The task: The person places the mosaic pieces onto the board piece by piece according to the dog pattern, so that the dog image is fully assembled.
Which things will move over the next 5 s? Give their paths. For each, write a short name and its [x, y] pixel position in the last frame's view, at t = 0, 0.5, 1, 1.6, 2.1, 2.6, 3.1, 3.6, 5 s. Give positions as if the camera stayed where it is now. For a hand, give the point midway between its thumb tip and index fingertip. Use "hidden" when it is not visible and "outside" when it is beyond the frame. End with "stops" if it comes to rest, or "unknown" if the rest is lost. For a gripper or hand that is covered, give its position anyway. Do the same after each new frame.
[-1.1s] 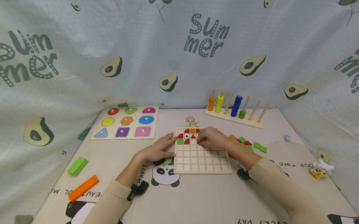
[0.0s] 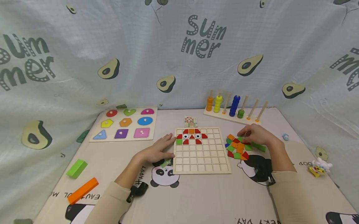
green square tile: [240, 139] [243, 139] [217, 135] [205, 141] stops
red quarter-circle tile: [245, 155] [245, 155] [245, 155] [245, 155] [245, 155] [245, 155] [245, 155] [244, 153] [179, 145]
right hand: [237, 138] [239, 138] [215, 134] [202, 140] [204, 139] [232, 131] [242, 154] [241, 153] [175, 147]

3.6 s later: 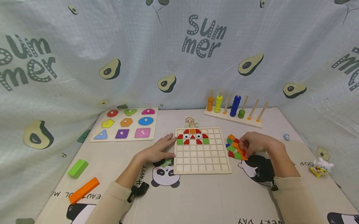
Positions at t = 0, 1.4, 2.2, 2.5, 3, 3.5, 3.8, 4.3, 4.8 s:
red quarter-circle tile: [245, 153] [179, 145] stops
red quarter-circle tile: [236, 141] [236, 141] [236, 141] [236, 141] [236, 141] [236, 141] [235, 140] [223, 131] [186, 146]
right hand: [242, 153] [175, 147] [175, 148] [176, 146] [215, 126] [234, 140] [234, 140] [221, 132] [184, 147]

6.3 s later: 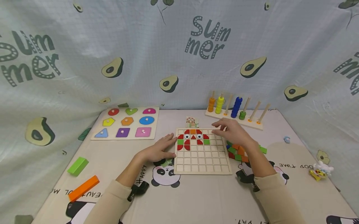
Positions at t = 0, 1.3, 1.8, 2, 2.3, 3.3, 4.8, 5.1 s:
orange square tile: hidden [218, 135] [195, 146] stops
red quarter-circle tile: [247, 145] [247, 145] [247, 145] [247, 145] [247, 145] [247, 145] [204, 143] [200, 147]
right hand: [209, 130] [214, 136] [191, 147] [190, 149] [189, 148] [236, 137] [203, 142] [197, 146]

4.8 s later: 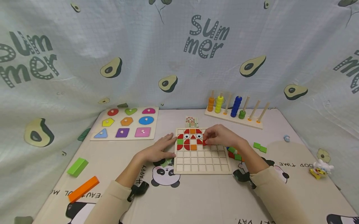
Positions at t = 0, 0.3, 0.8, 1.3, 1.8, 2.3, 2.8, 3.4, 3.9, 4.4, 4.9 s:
red quarter-circle tile: [231, 155] [231, 155] [231, 155] [231, 155] [231, 155] [232, 154] [226, 144] [208, 141] [206, 145] stops
right hand: [203, 141] [197, 146] [196, 147] [203, 143] [227, 156] [229, 156] [222, 145] [204, 142] [203, 148] [203, 147] [206, 146]

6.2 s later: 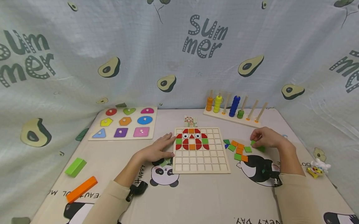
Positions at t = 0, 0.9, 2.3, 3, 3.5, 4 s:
green square tile: [254, 143] [207, 138] [193, 153] stops
orange square tile: [234, 143] hidden hidden [234, 143] [234, 140] [208, 139]
right hand: [249, 144] [205, 140] [193, 148] [230, 142] [230, 140] [206, 139]

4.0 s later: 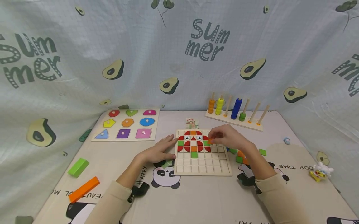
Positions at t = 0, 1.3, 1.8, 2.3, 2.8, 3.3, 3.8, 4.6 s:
orange square tile: [210, 141] [201, 155] stops
orange square tile: [242, 149] [242, 149] [242, 149] [242, 149] [235, 141] [208, 151] [208, 155] [208, 155]
right hand: [208, 141] [204, 146] [236, 142] [239, 150] [233, 141] [206, 149] [205, 153] [226, 142]

